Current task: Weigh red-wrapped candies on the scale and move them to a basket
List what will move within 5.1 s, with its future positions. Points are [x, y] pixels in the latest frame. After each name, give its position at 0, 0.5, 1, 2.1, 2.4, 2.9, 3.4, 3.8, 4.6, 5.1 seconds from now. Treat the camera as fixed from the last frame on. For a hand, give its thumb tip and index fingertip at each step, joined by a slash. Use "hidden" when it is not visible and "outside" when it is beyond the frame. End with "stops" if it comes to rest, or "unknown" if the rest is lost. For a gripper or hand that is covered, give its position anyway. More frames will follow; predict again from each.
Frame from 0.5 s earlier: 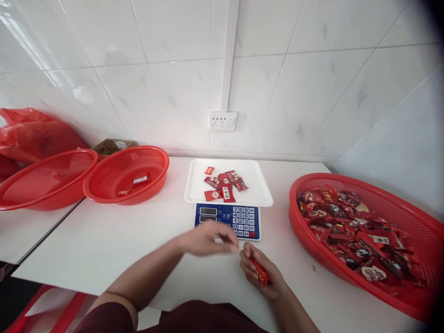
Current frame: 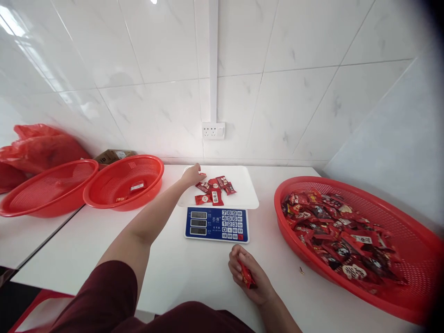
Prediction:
few red and orange wrapped candies: [246, 275] [244, 282] [241, 281] [240, 279] [240, 280] [240, 280] [241, 278] [240, 279] [237, 279] [236, 278]
small bunch of red-wrapped candies: [203, 188] [209, 187] [204, 187] [197, 189] [190, 190] [190, 190] [190, 190] [190, 190] [192, 192] [151, 163]
left hand: [204, 176]/[201, 171] [218, 180]/[215, 178] [202, 187]/[202, 185] [192, 193]/[204, 184] [219, 194]/[220, 178] [213, 195]/[214, 185] [234, 198]/[234, 191] [189, 191]/[189, 179] [197, 195]/[192, 188] [156, 168]/[151, 166]
right hand: [239, 259]/[235, 257] [234, 266]/[230, 263] [230, 267]/[226, 262] [228, 258]/[226, 259] [228, 259]/[226, 259] [228, 259]/[226, 259] [230, 257]/[227, 256] [229, 257]/[227, 258] stops

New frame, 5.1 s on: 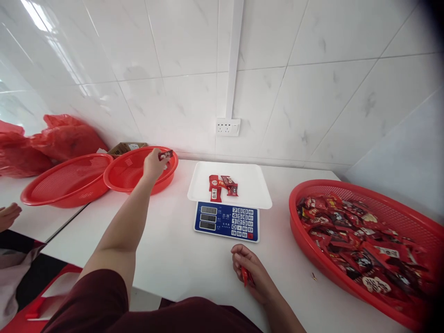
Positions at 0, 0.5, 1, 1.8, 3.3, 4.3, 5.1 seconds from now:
small bunch of red-wrapped candies: [165, 155] [163, 166] [161, 176] stops
pair of red-wrapped candies: [215, 189] [215, 189] [214, 189] [163, 183] stops
dark red wrapped candies: [232, 189] [232, 189] [232, 189] [232, 189] [232, 187] [190, 161] [172, 175]
left hand: [170, 160]/[165, 159] [186, 175]/[180, 178] [221, 193]/[218, 176] [184, 166]/[181, 161] [231, 180]/[230, 182] [187, 157]/[188, 159] [242, 266]/[247, 270]
right hand: [235, 254]/[233, 254] [235, 253]/[233, 254] [234, 254]/[233, 254] [231, 256]/[230, 256] [232, 256]/[231, 256] [232, 257]/[231, 256] [324, 230]/[319, 221]

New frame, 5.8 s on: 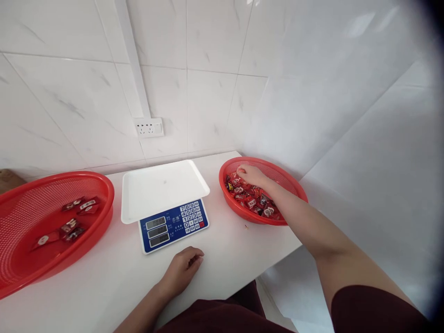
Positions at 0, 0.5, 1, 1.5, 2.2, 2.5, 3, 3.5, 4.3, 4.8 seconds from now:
handful of red-wrapped candies: [239, 178] [207, 176] [181, 187] [182, 185] [164, 194] stops
left hand: [199, 258]/[205, 259] [199, 263]/[206, 260] [200, 267]/[207, 262] [200, 267]/[207, 262] [199, 266]/[206, 261] [199, 264]/[206, 262] [199, 263]/[206, 262] [200, 265]/[206, 263] [200, 267]/[207, 262] [202, 269]/[207, 263]
right hand: [238, 173]/[239, 176] [203, 165]/[208, 169] [164, 171]/[175, 180] [170, 169]/[175, 177] [185, 166]/[186, 159] [228, 167]/[225, 163] [246, 196]/[240, 194] [256, 183]/[244, 181] [227, 182]/[228, 183] [203, 178]/[205, 180]

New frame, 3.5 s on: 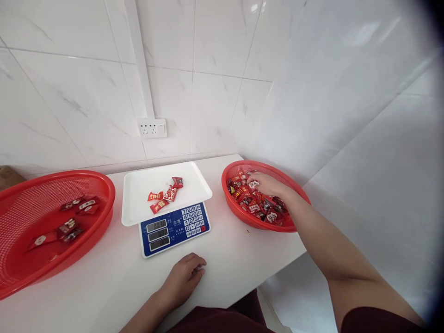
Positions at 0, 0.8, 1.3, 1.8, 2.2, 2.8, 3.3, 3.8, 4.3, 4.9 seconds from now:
dark red wrapped candy: hidden hidden [206, 185] [183, 196] stops
red candy packet with white label: hidden hidden [220, 194] [208, 192] [208, 195] [175, 196] stops
left hand: [201, 270]/[207, 269] [201, 273]/[208, 267] [202, 275]/[208, 269] [202, 275]/[208, 268] [202, 274]/[207, 269] [202, 275]/[208, 270] [202, 271]/[207, 268] [201, 265]/[207, 267] [201, 260]/[205, 260] [201, 261]/[205, 261]
right hand: [259, 187]/[247, 185] [230, 185]/[230, 186] [206, 181]/[207, 183] [199, 182]/[199, 181] [204, 189]/[206, 189] [194, 205]/[185, 196] [213, 268]/[207, 269] [209, 261]/[204, 262] [248, 245]/[241, 244] [243, 202]/[239, 198]

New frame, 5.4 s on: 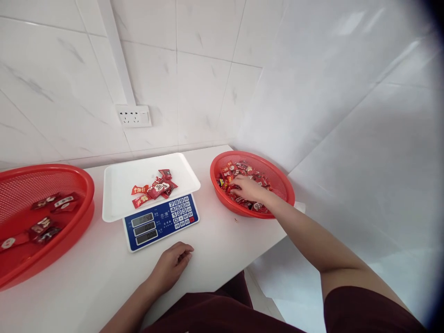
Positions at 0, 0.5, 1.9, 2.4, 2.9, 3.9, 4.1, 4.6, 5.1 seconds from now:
left hand: [189, 254]/[195, 254] [188, 256]/[194, 254] [189, 255]/[195, 254] [148, 217]/[149, 210] [161, 193]/[160, 187] [140, 204]/[136, 187] [141, 198]/[142, 184] [161, 196]/[161, 184] [162, 203]/[162, 197]
right hand: [234, 190]/[230, 187] [234, 191]/[230, 190] [192, 267]/[190, 270] [192, 270]/[188, 271] [192, 267]/[186, 266] [192, 265]/[184, 263] [192, 263]/[185, 261] stops

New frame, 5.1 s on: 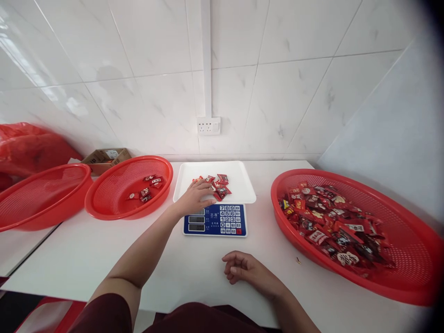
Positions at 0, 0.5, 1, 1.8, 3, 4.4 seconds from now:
red plastic basket: [129, 188] [129, 188] [129, 188] [129, 188] [128, 187] [30, 266]
small bunch of red-wrapped candies: [144, 183] [144, 183] [144, 183] [144, 183] [142, 183] [13, 264]
pair of red-wrapped candies: [144, 192] [144, 192] [144, 192] [144, 192] [143, 192] [38, 270]
dark red wrapped candies: [156, 182] [156, 182] [156, 182] [156, 182] [154, 182] [43, 248]
left hand: [215, 201]/[216, 196] [222, 198]/[223, 188] [226, 187]/[223, 181] [222, 195]/[226, 189] [166, 198]/[165, 188] [107, 213]/[104, 211]

